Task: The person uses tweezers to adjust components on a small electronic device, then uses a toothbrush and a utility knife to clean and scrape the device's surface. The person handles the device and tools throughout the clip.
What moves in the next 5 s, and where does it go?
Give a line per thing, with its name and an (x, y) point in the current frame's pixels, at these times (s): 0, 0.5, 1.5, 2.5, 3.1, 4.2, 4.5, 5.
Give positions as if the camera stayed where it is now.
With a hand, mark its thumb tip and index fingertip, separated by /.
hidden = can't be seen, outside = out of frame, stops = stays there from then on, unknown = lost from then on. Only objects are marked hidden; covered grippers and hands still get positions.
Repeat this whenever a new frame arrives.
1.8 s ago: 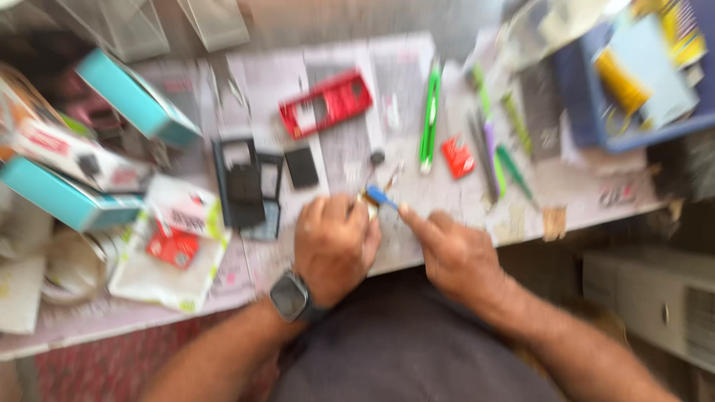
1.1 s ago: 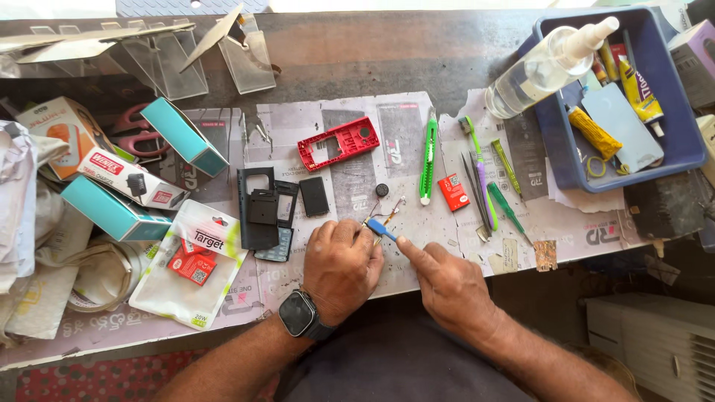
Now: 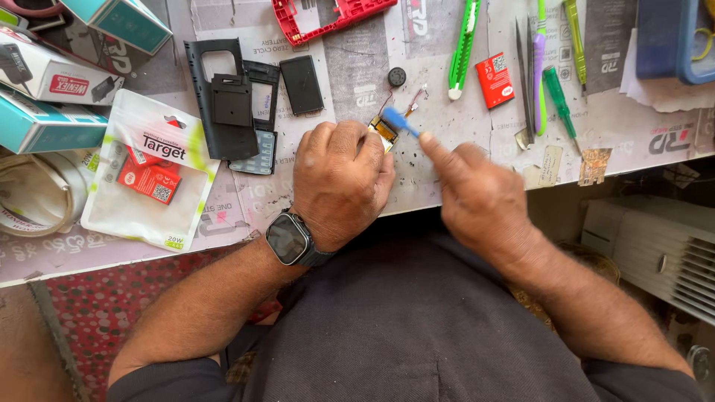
blue toothbrush: (422, 137) (416, 151) (417, 150) (413, 150) (479, 162) (457, 157) (449, 159) (430, 159)
right hand: (441, 169)/(422, 137) (441, 180)/(419, 149) (443, 184)/(420, 148) (440, 185)/(417, 152) (484, 182)/(486, 148) (461, 179)/(460, 142) (456, 180)/(451, 143) (450, 187)/(427, 149)

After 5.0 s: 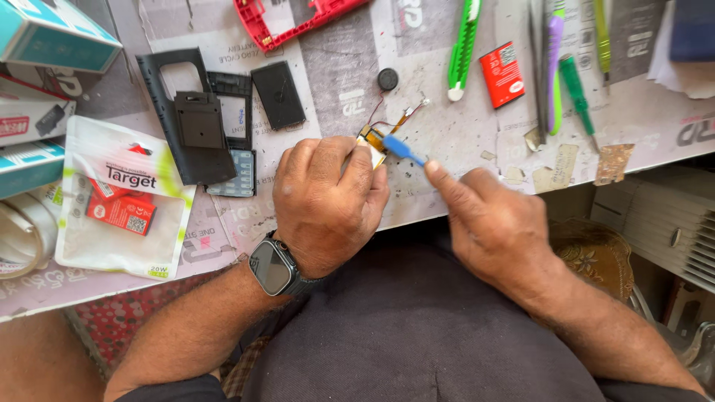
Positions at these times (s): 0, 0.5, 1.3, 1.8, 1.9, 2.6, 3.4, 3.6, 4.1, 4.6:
blue toothbrush: (429, 168) (578, 36) (594, 28) (605, 23) stops
green and purple toothbrush: (555, 51) (555, 51) outside (421, 168) (419, 170) (397, 153) (399, 164) (402, 165) (593, 22) (570, 36)
left hand: (378, 170)/(367, 152) (381, 171)/(369, 160) (383, 176)/(369, 166) (373, 173)/(357, 155) (376, 175)/(361, 155) (373, 168)/(361, 153) (374, 170)/(360, 154) (373, 170)/(359, 157) (373, 169)/(362, 156) (374, 166)/(363, 151)
right hand: (451, 200)/(425, 162) (575, 77)/(600, 38) outside (428, 196)/(410, 157) (427, 193)/(406, 153) (421, 191)/(402, 153) (415, 187)/(393, 153) (417, 188)/(395, 153) (579, 21)/outside (541, 78)/(557, 47)

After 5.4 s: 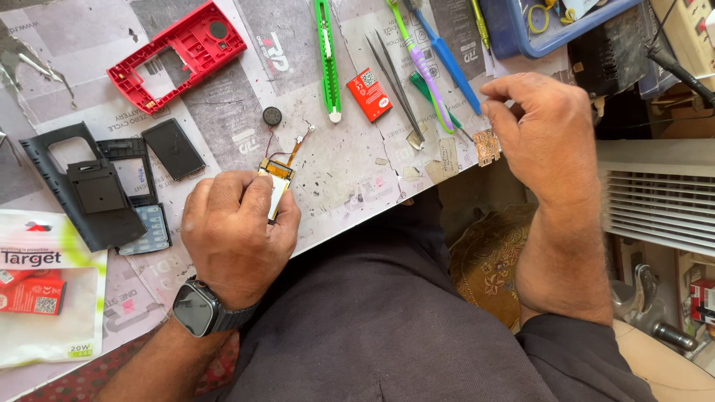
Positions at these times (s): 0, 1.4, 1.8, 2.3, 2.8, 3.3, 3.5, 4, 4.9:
green utility knife: (327, 56) (385, 149) (398, 209) (351, 211) (356, 204) stops
left hand: (285, 194)/(269, 183) (275, 202)/(257, 192) (280, 200)/(262, 190) stops
right hand: (487, 101)/(490, 90) (357, 139)/(347, 122) (344, 201)/(340, 186) (315, 192)/(312, 177) (316, 193)/(319, 175) (316, 191)/(317, 175) stops

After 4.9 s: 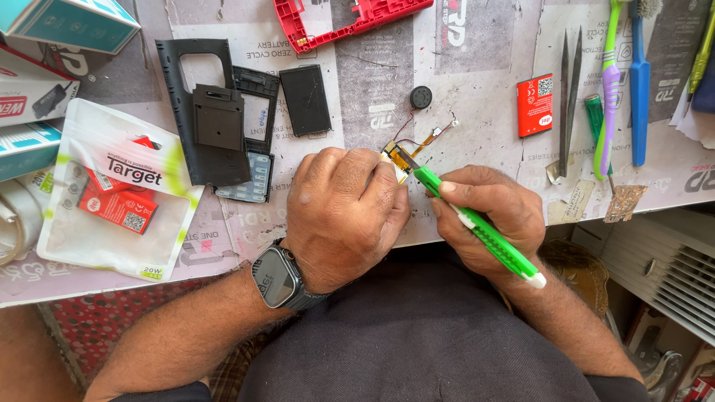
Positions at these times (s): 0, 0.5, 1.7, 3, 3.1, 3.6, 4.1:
right hand: (435, 194)/(452, 185) (430, 198)/(438, 178) stops

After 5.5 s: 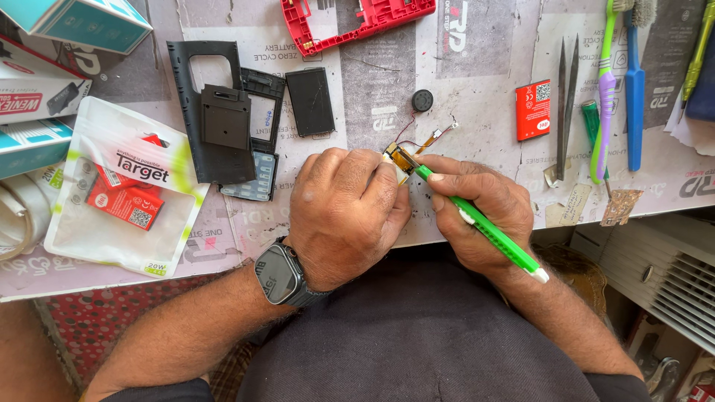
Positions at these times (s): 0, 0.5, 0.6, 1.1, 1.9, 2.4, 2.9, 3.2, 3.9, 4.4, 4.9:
green and purple toothbrush: (607, 90) (607, 90) (607, 90) (607, 90) (607, 90) (607, 90) (607, 90) (607, 90) (675, 110) (448, 188) (453, 211)
green utility knife: (479, 221) (478, 220) (478, 218) (485, 221) (497, 225) (496, 226) (564, 198) (589, 111) (582, 92) stops
small phone circuit board with wires: (398, 163) (396, 164) (397, 161) (397, 161) (396, 160) (397, 162) (384, 182) (385, 179) (386, 172) (387, 162) (387, 162)
left hand: (403, 189)/(393, 171) (405, 190)/(392, 172) (403, 189)/(392, 172) (403, 189)/(391, 170) (405, 188)/(392, 170) (403, 188)/(391, 171) (394, 189)/(382, 176) (393, 188)/(382, 174) (389, 186)/(372, 183) (389, 180)/(375, 173) (390, 177)/(375, 173)
right hand: (434, 189)/(437, 181) (434, 188)/(437, 180) (436, 188)/(439, 180) (441, 190)/(445, 182) (456, 195)/(458, 188) (456, 194)/(461, 187) (516, 183)/(550, 154) (614, 85)/(593, 73) (659, 118)/(675, 110) (457, 219)/(445, 192) (454, 220)/(443, 197)

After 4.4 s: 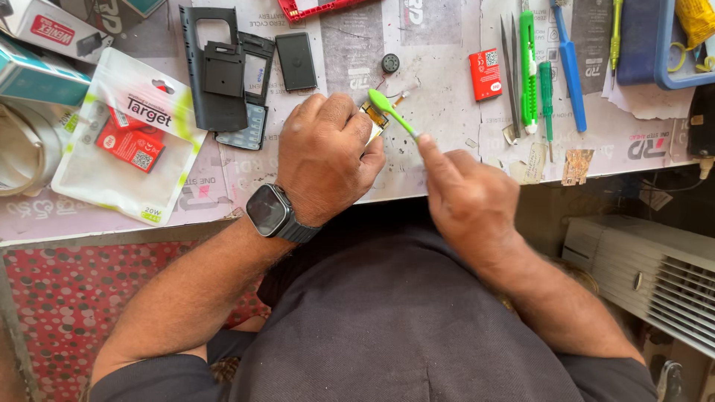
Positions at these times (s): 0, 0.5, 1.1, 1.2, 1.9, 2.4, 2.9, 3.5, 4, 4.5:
green and purple toothbrush: (426, 146) (432, 167) (432, 165) (414, 147) (429, 157) (427, 155) (419, 145) (428, 150) (413, 140) (545, 113)
right hand: (437, 177)/(422, 148) (434, 178)/(422, 152) (430, 173)/(420, 150) (428, 173)/(419, 149) (434, 172)/(420, 145) (430, 168)/(417, 141) (434, 169)/(420, 142) (436, 171)/(423, 143) (436, 173)/(420, 142) (549, 143)/(548, 120)

